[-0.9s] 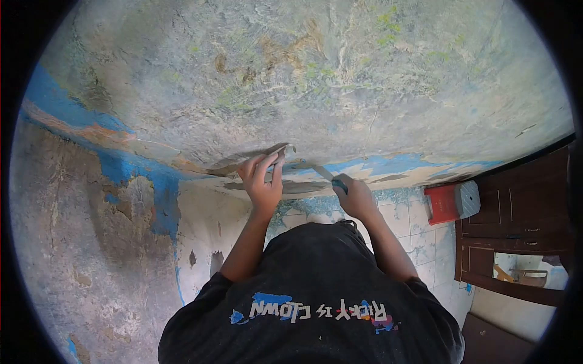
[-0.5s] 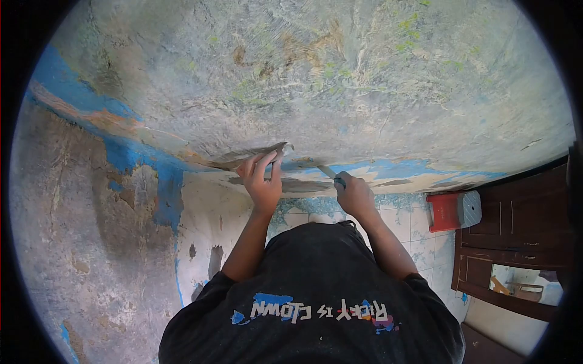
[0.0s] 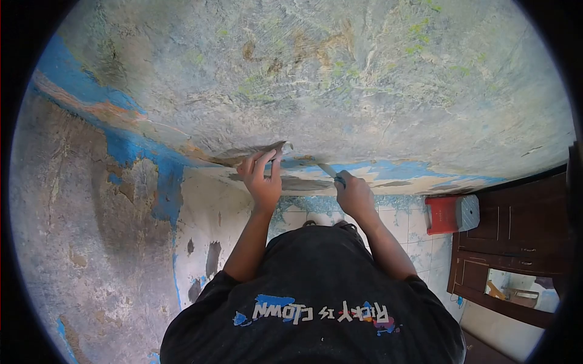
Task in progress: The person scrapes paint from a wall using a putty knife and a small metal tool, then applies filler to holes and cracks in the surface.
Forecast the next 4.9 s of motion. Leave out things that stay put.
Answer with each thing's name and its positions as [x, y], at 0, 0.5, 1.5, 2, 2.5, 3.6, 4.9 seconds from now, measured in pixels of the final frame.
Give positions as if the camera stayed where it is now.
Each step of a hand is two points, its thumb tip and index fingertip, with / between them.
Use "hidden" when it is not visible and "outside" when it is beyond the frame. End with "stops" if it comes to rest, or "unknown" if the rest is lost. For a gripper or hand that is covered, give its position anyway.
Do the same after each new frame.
putty knife with teal handle: [334, 175] [334, 175] [333, 174] [344, 198] [347, 198] [318, 185] [315, 182]
small curved metal tool: [280, 150] [280, 149] [286, 150] [293, 167] [298, 158] [280, 148] [283, 150]
left hand: [277, 161]/[273, 153] [276, 161]/[272, 154] [282, 162]/[279, 155] [290, 178]/[287, 170] [288, 167]/[288, 159] [272, 153]/[272, 147] [276, 155]/[276, 149]
right hand: [338, 184]/[341, 180] [338, 183]/[341, 180] [337, 182]/[340, 179] [339, 203]/[339, 201] [350, 197]/[345, 199] [321, 184]/[317, 184] [319, 181]/[314, 182]

